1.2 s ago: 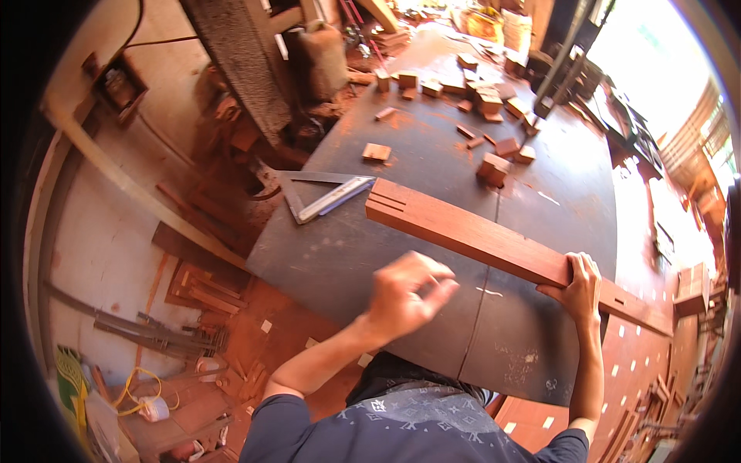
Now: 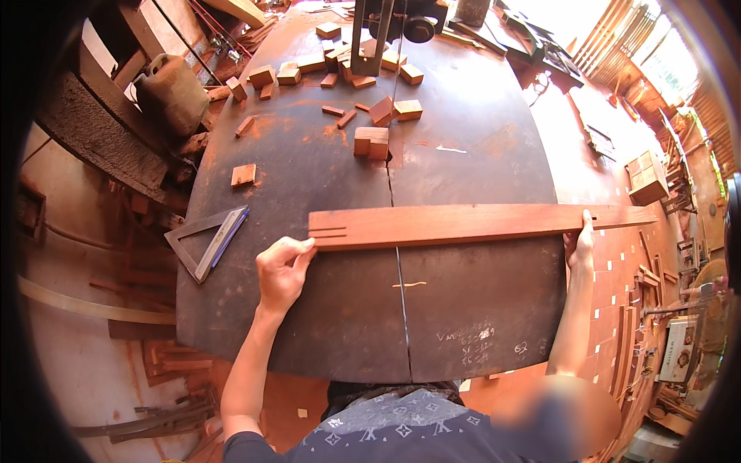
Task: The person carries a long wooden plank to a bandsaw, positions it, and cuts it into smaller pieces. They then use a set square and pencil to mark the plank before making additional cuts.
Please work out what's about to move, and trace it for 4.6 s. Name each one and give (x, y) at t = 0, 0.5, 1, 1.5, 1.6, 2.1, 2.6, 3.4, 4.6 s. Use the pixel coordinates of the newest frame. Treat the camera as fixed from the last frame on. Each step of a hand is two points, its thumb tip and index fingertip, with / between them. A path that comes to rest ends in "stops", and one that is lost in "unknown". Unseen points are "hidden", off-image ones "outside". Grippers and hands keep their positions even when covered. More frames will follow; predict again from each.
long reddish wooden plank with slotted end: (486, 221) (504, 178) (498, 175) stops
left hand: (313, 245)/(308, 247) (358, 184)/(355, 184) (357, 181)/(354, 179) (356, 178)/(352, 175) stops
right hand: (588, 210)/(570, 210) (589, 176)/(575, 173) stops

